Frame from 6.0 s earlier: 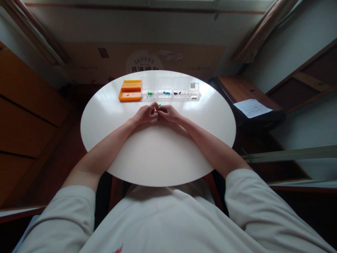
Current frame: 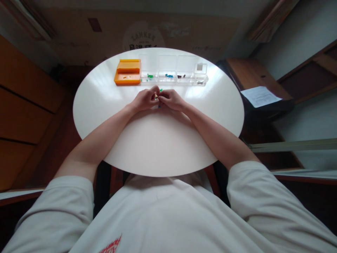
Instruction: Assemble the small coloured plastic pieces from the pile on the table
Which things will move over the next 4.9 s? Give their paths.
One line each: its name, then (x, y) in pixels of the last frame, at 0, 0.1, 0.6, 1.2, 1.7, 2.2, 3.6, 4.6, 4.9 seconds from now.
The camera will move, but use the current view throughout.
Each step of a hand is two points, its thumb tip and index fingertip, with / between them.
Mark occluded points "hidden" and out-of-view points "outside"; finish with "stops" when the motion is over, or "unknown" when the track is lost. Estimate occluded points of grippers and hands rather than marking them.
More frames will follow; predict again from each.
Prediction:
left hand: (158, 101)/(158, 96) (158, 102)/(158, 96) (159, 101)/(158, 96) (160, 101)/(158, 97) (161, 101)/(159, 97) (160, 100)/(159, 96) (158, 96)/(157, 92) (159, 92)/(157, 95) (161, 96)/(160, 89)
right hand: (158, 98)/(157, 100) (158, 98)/(157, 101) (159, 98)/(156, 100) (159, 98)/(157, 101) (159, 98)/(157, 101) (159, 98)/(157, 101) (161, 90)/(160, 92) (166, 100)/(165, 100) (161, 91)/(162, 95)

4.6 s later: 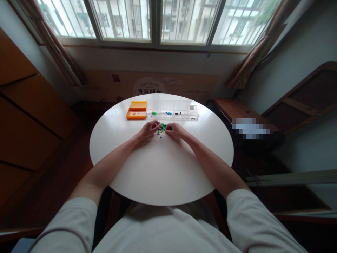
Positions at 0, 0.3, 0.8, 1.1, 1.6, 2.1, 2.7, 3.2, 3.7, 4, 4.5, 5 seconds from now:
tiny blue plastic piece: (166, 129) (163, 126) (163, 126) (163, 126) (163, 125) (163, 126) (170, 109) (166, 112) stops
right hand: (166, 131)/(165, 132) (162, 126)/(163, 128) (163, 125)/(163, 128) (162, 126)/(162, 128) (163, 125)/(163, 127) (162, 125)/(163, 127) (170, 110)/(170, 110) (171, 118)/(169, 117) (172, 124)/(170, 124) (170, 126)/(169, 126) stops

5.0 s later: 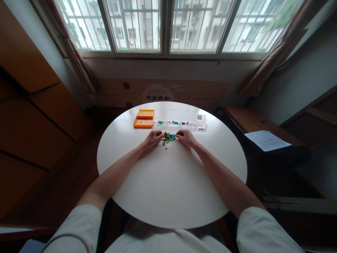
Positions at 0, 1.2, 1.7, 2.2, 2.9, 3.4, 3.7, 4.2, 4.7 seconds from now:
tiny green plastic piece: (176, 136) (169, 135) (169, 136) (169, 136) (168, 139) stops
right hand: (176, 136)/(175, 137) (168, 138)/(168, 139) stops

